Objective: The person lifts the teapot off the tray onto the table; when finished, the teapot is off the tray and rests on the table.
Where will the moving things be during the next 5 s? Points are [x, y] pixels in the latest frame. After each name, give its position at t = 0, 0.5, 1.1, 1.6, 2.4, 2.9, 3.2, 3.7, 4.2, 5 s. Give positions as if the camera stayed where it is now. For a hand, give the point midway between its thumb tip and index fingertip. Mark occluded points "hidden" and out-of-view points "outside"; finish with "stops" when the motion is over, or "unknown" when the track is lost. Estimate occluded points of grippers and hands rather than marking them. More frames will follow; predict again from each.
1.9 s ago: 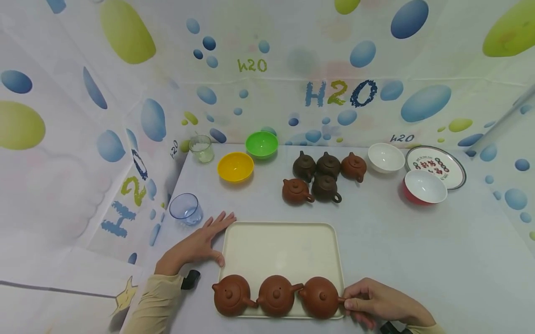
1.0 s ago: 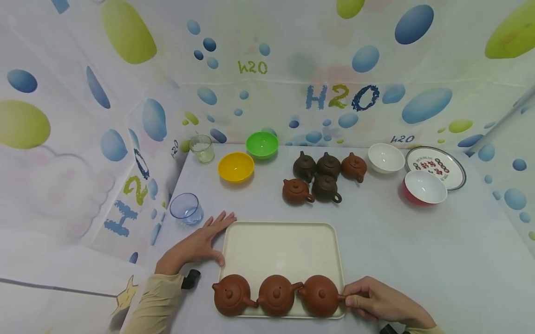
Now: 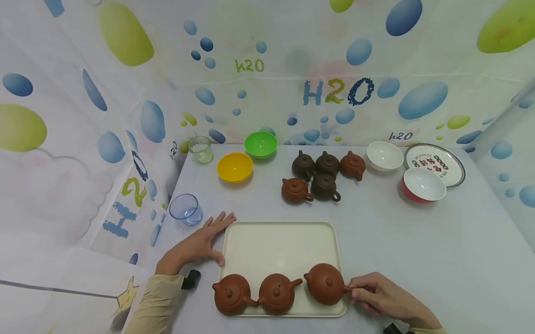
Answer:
reddish-brown clay teapot: [325, 284] [342, 269] [367, 202] [350, 188] stops
right hand: [346, 297] [359, 286] [372, 218] [353, 202] [352, 201] [360, 203] [367, 209] [305, 264] [285, 294] [285, 297]

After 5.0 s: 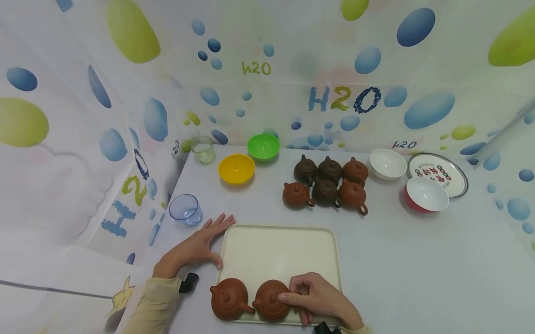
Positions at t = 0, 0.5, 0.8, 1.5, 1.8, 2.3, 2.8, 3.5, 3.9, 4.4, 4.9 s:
reddish-brown clay teapot: [273, 301] [273, 301] [273, 295] [300, 287] [332, 282] [356, 230] [345, 222] stops
right hand: [283, 303] [285, 305] [286, 302] [316, 299] [344, 294] [359, 239] [349, 230] [349, 225] [357, 232] [359, 243] [264, 296]

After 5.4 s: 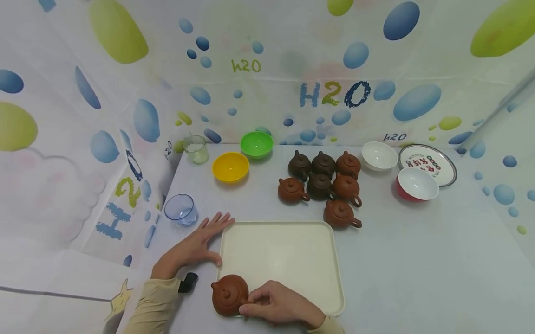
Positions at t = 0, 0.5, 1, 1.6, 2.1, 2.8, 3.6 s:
reddish-brown clay teapot: [230, 295] [230, 295] [230, 295] [232, 295] [241, 283] [347, 286] [380, 213]
right hand: [238, 314] [240, 314] [242, 311] [243, 305] [257, 297] [364, 294] [386, 224]

